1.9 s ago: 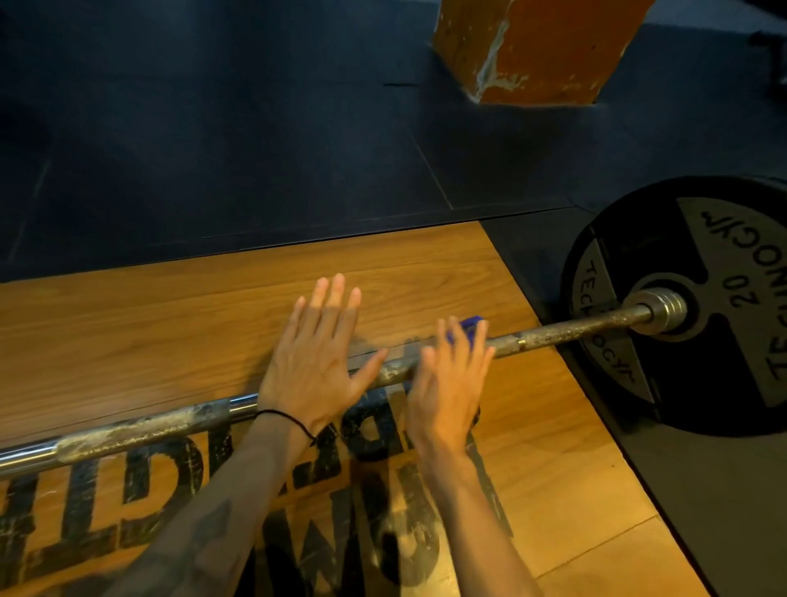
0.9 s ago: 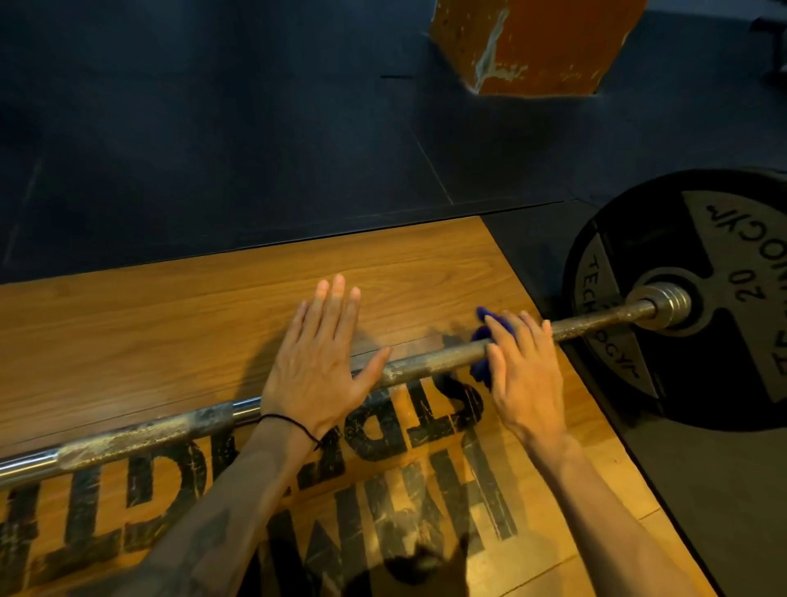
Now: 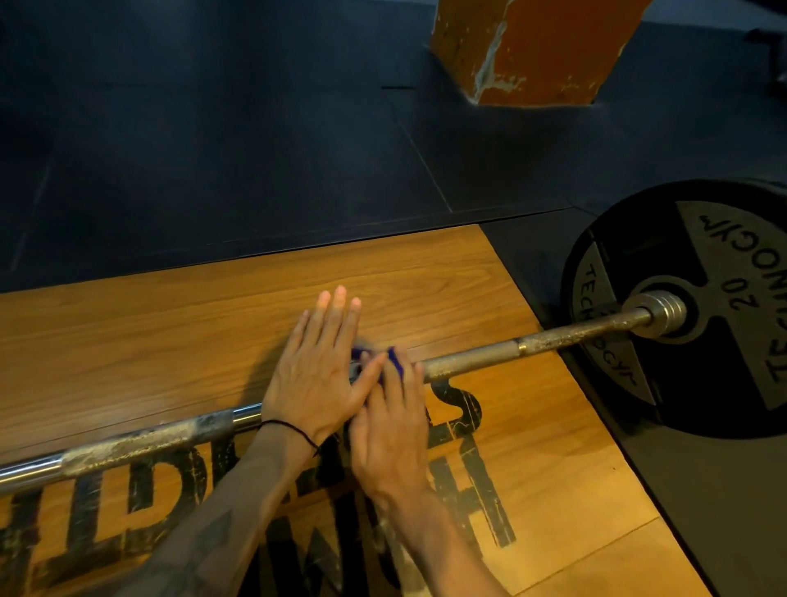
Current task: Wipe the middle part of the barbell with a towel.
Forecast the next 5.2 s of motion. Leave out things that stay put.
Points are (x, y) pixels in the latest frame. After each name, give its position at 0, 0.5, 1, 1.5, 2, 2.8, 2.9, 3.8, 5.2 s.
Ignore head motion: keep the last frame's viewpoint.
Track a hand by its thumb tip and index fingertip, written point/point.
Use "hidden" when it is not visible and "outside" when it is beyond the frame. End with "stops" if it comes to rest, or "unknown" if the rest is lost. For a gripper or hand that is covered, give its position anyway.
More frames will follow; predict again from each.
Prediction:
blue towel: (386, 363) (487, 334) (534, 330) (500, 362) (407, 376) (423, 380) (429, 366) (420, 364) (533, 343)
right hand: (365, 396)/(373, 353) (457, 357)/(465, 332) (515, 345)/(519, 324) (507, 351)/(509, 322) (411, 398)/(421, 338) (438, 356)/(444, 359) (450, 319)/(455, 324) (388, 376)/(395, 348) (478, 350)/(482, 331)

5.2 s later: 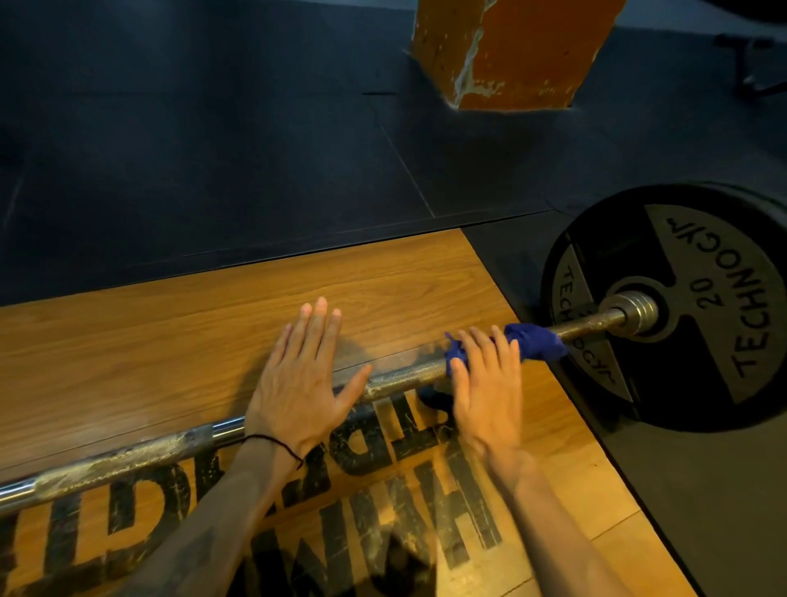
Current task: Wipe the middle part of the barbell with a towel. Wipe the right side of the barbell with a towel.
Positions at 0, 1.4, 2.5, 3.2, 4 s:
blue towel: (512, 346) (439, 370) (491, 355) (513, 356) (520, 357)
left hand: (365, 364)/(336, 311) (367, 361)/(333, 309) (434, 359)/(399, 310) (448, 353)/(401, 320) (446, 350)/(399, 322)
right hand: (458, 355)/(463, 335) (360, 391)/(364, 371) (420, 378)/(420, 353) (443, 369)/(437, 349) (527, 335)/(522, 333)

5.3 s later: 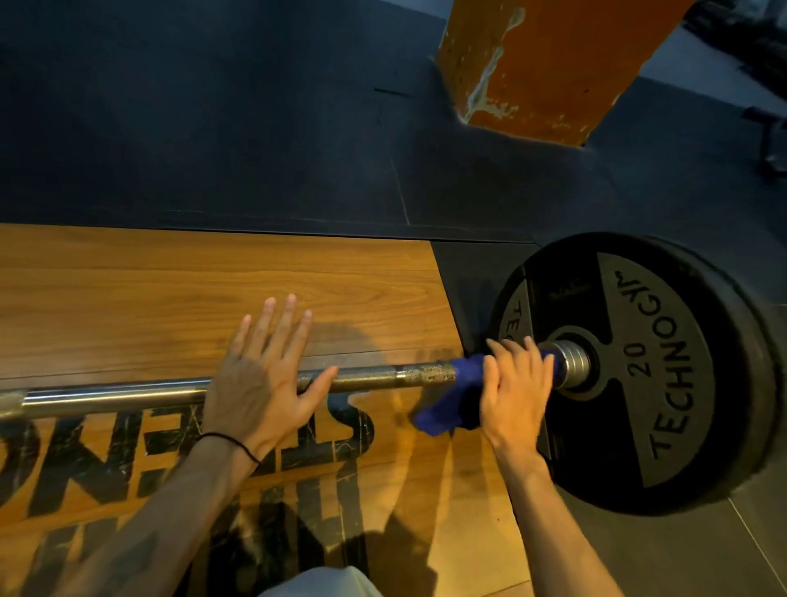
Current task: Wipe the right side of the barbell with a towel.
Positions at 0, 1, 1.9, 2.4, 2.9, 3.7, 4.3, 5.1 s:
blue towel: (473, 388) (421, 382) (516, 379) (542, 372) (492, 375) (465, 380) (424, 384) (346, 381)
left hand: (329, 358)/(299, 318) (325, 362)/(295, 328) (327, 354)/(297, 323) (326, 357)/(295, 325) (325, 360)/(296, 324) (326, 358)/(297, 322) (327, 357)/(300, 317) (245, 352)/(216, 292)
right hand: (491, 358)/(489, 347) (432, 367)/(435, 348) (441, 353)/(439, 338) (481, 346)/(484, 333) (506, 349)/(504, 330) (389, 369)/(398, 334) (351, 366)/(363, 334) (370, 405)/(359, 352)

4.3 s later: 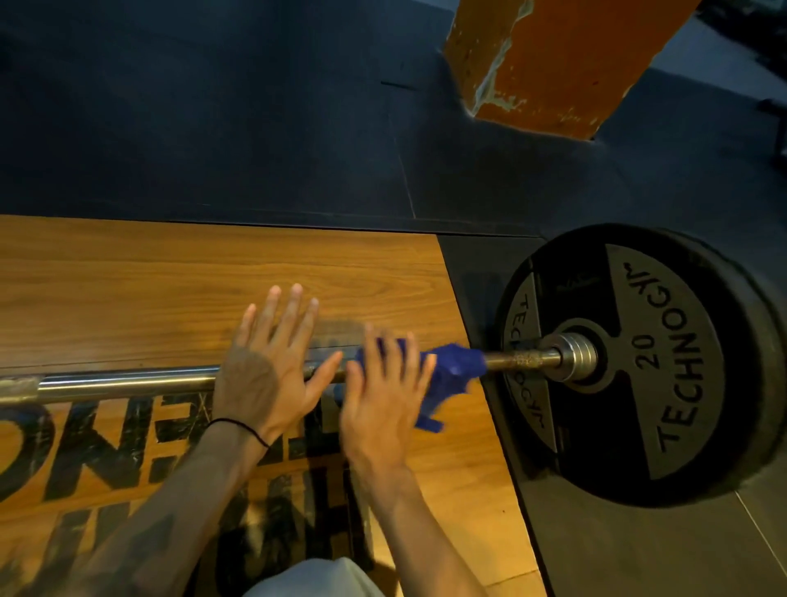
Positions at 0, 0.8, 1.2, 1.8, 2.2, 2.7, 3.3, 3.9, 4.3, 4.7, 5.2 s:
blue towel: (430, 375) (353, 372) (362, 373) (391, 374) (318, 378) (275, 382) (289, 384) (375, 379) (220, 380) (389, 377) (200, 390)
left hand: (335, 348)/(307, 308) (254, 340)/(225, 282) (257, 354)/(230, 296) (201, 365)/(168, 304) (174, 359)/(138, 300) (134, 376)/(93, 311) (113, 364)/(67, 303) (85, 375)/(34, 313) (47, 392)/outside (32, 361)/outside outside
right hand: (358, 356)/(370, 325) (376, 396)/(366, 343) (287, 411)/(291, 343) (321, 403)/(318, 358) (309, 404)/(318, 372) (176, 400)/(184, 371) (147, 396)/(188, 367) (276, 386)/(290, 342) (117, 395)/(112, 337) (304, 356)/(316, 327) (143, 383)/(160, 338)

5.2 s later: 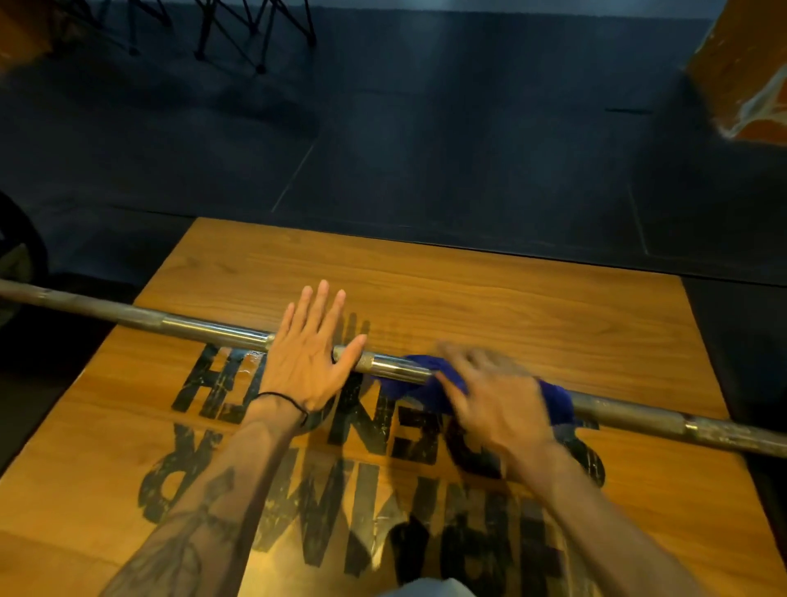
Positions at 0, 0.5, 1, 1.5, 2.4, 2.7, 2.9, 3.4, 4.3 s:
blue towel: (473, 391) (576, 408) (532, 404) (397, 374) (384, 367) (440, 384) (526, 401) (386, 371) (374, 366)
left hand: (359, 336)/(339, 289) (363, 329)/(338, 285) (350, 335)/(335, 288) (297, 317)/(290, 278) (294, 314)/(275, 276) (308, 331)/(290, 288) (309, 344)/(293, 297) (281, 335)/(257, 295) (226, 303)/(233, 262)
right hand: (439, 375)/(441, 340) (473, 365)/(478, 343) (497, 372)/(503, 356) (300, 334)/(319, 317) (288, 340)/(310, 319) (395, 363)/(402, 328) (429, 372)/(433, 333) (336, 368)/(341, 327) (292, 354)/(302, 319)

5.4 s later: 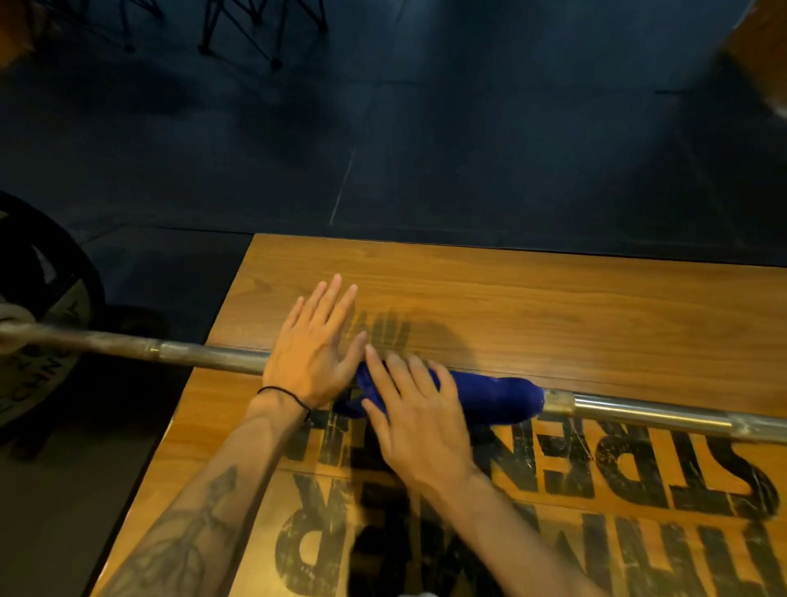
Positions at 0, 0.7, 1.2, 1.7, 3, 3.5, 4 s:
blue towel: (457, 396) (433, 389) (438, 396) (535, 409) (423, 395) (358, 382) (433, 403)
left hand: (362, 334)/(352, 288) (344, 329)/(330, 277) (292, 326)/(278, 281) (286, 321)/(274, 276) (252, 326)/(232, 282) stops
right hand: (369, 399)/(377, 346) (350, 405)/(363, 346) (331, 387)/(349, 350) (436, 384)/(454, 361) (373, 391)/(378, 347) (258, 381)/(269, 339) (317, 382)/(332, 345)

